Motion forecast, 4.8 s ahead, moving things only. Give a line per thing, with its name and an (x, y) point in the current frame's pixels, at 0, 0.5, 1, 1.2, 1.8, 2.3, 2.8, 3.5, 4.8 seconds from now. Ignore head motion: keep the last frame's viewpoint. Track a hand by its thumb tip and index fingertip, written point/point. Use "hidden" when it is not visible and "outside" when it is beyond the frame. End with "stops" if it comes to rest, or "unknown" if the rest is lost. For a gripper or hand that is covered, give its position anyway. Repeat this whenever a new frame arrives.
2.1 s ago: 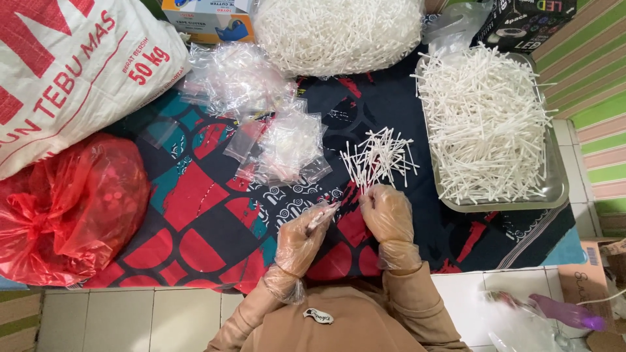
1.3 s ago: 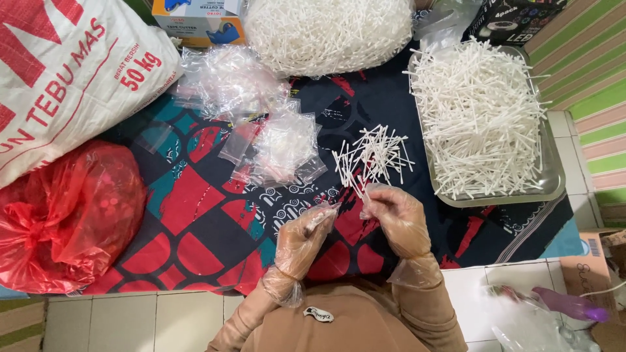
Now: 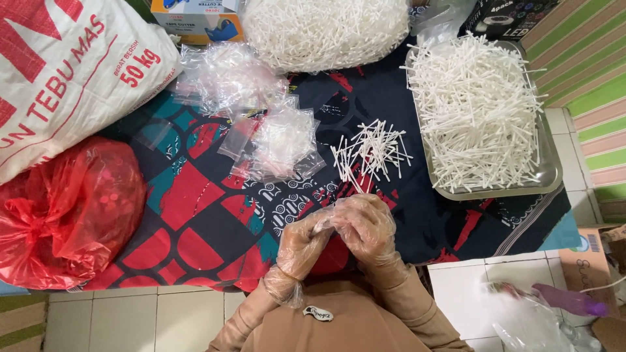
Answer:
small clear zip bag of cotton swabs: (325, 221) (319, 216) (319, 214) (320, 214) (327, 221) (331, 224) (327, 222) (335, 229) (337, 239)
white cotton swab: (354, 182) (354, 182) (354, 184) (359, 185) (348, 212) (340, 218) hidden hidden hidden
left hand: (331, 226)/(338, 217) (327, 218)/(334, 210) (326, 217)/(332, 211) (327, 217)/(333, 209) (331, 223)/(339, 216) (336, 225)/(344, 219) (329, 223)/(336, 214) (332, 225)/(340, 220) (333, 234)/(343, 235)
right hand: (331, 219)/(335, 214) (369, 191)/(371, 188) (363, 197)/(367, 197) (368, 195)/(371, 196) (366, 207)/(365, 212) (348, 216)/(346, 212) (338, 221)/(335, 220) (337, 220)/(340, 218) (339, 226)/(341, 230)

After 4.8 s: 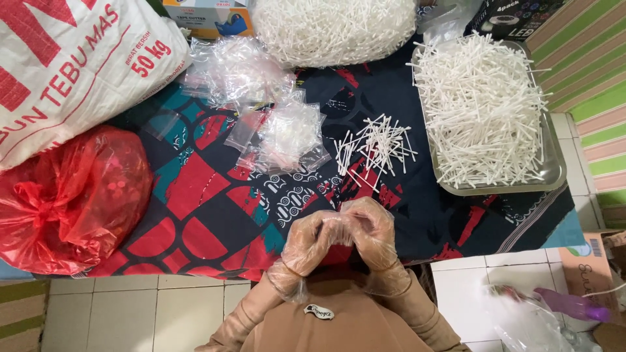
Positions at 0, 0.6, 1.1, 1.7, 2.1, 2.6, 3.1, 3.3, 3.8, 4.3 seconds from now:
small clear zip bag of cotton swabs: (337, 228) (338, 216) (337, 208) (336, 207) (336, 206) (336, 208) (330, 205) (318, 188) (217, 164) (211, 164)
left hand: (333, 223)/(343, 224) (335, 219)/(342, 215) (334, 209)/(339, 210) (336, 206)/(340, 205) (336, 207)/(340, 207) (338, 208)/(341, 209) (324, 203)/(328, 203) (314, 207)/(316, 207) (225, 181)/(222, 183) (218, 181)/(207, 175)
right hand: (339, 215)/(341, 219) (345, 213)/(334, 209) (344, 207)/(334, 202) (341, 207)/(335, 200) (340, 206)/(332, 202) (341, 207)/(335, 199) (326, 219)/(352, 193) (315, 209)/(322, 200) (226, 174)/(225, 152) (220, 186)/(230, 182)

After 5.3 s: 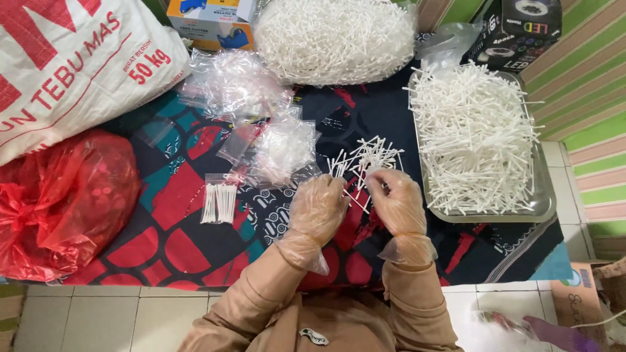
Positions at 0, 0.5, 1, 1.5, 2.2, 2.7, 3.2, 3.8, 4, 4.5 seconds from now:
left hand: (348, 201)/(343, 189) (337, 187)/(334, 179) (350, 187)/(351, 178) (346, 227)/(338, 233) (338, 201)/(334, 198) (349, 188)/(348, 188) (345, 221)/(338, 223) (336, 205)/(328, 206) (338, 202)/(332, 207) (333, 196)/(324, 196)
right hand: (366, 179)/(368, 177) (355, 196)/(357, 195) (356, 199)/(355, 201) (342, 201)/(344, 191) (339, 194)/(346, 194) (353, 186)/(352, 190) (342, 203)/(342, 204) (336, 179)/(340, 180) (334, 180)/(341, 184) (340, 179)/(350, 186)

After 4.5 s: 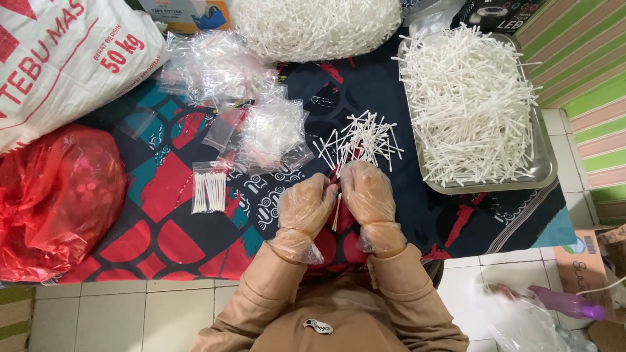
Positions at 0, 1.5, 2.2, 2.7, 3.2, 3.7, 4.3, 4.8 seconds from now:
left hand: (335, 187)/(326, 187) (340, 203)/(329, 202) (340, 160)/(333, 160) (346, 159)/(347, 156) (347, 208)/(341, 213) (354, 190)/(348, 189) (366, 178)/(373, 172) (347, 204)/(340, 211)
right hand: (343, 171)/(353, 178) (346, 196)/(344, 191) (349, 172)/(348, 175) (355, 164)/(356, 169) (346, 192)/(345, 191) (374, 181)/(374, 185) (370, 186)/(373, 188) (349, 195)/(350, 191)

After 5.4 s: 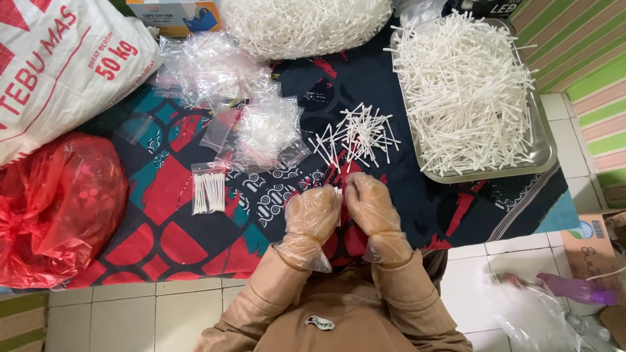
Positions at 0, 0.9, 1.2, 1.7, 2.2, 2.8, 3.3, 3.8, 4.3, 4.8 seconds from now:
left hand: (339, 199)/(327, 206) (350, 167)/(349, 169) (361, 169)/(356, 173) (340, 205)/(334, 208) (324, 167)/(319, 167) (329, 159)/(325, 162) (336, 197)/(329, 194) (333, 198)/(327, 200) (335, 159)/(333, 162) (347, 165)/(343, 164)
right hand: (347, 187)/(345, 183) (362, 178)/(365, 182) (371, 166)/(371, 164) (340, 191)/(339, 189) (332, 162)/(329, 161) (349, 161)/(349, 165) (335, 175)/(338, 183) (352, 167)/(350, 169) (345, 164)/(354, 170) (353, 171)/(354, 175)

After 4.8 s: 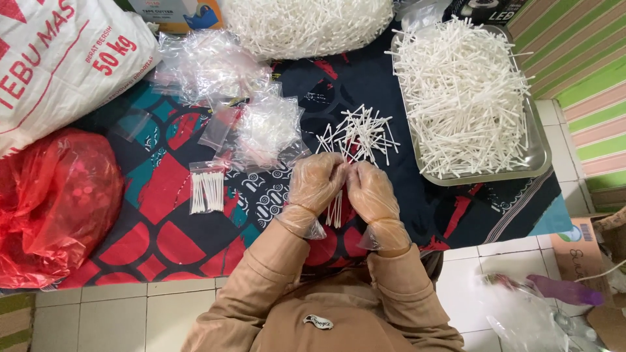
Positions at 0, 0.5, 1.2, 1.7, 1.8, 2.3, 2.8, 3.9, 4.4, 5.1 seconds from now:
left hand: (346, 167)/(342, 166) (317, 200)/(312, 201) (330, 186)/(323, 187) (332, 166)/(320, 167) (332, 164)/(324, 167) (320, 195)/(318, 191) (327, 200)/(317, 202) (351, 172)/(350, 172) (334, 220)/(325, 196) (339, 236)/(325, 201)
right hand: (352, 173)/(352, 177) (345, 200)/(346, 192) (344, 167)/(343, 164) (337, 161)/(346, 162) (335, 162)/(348, 164) (341, 192)/(343, 189) (353, 182)/(353, 183) (367, 174)/(366, 173) (345, 192)/(347, 188) (336, 227)/(340, 202)

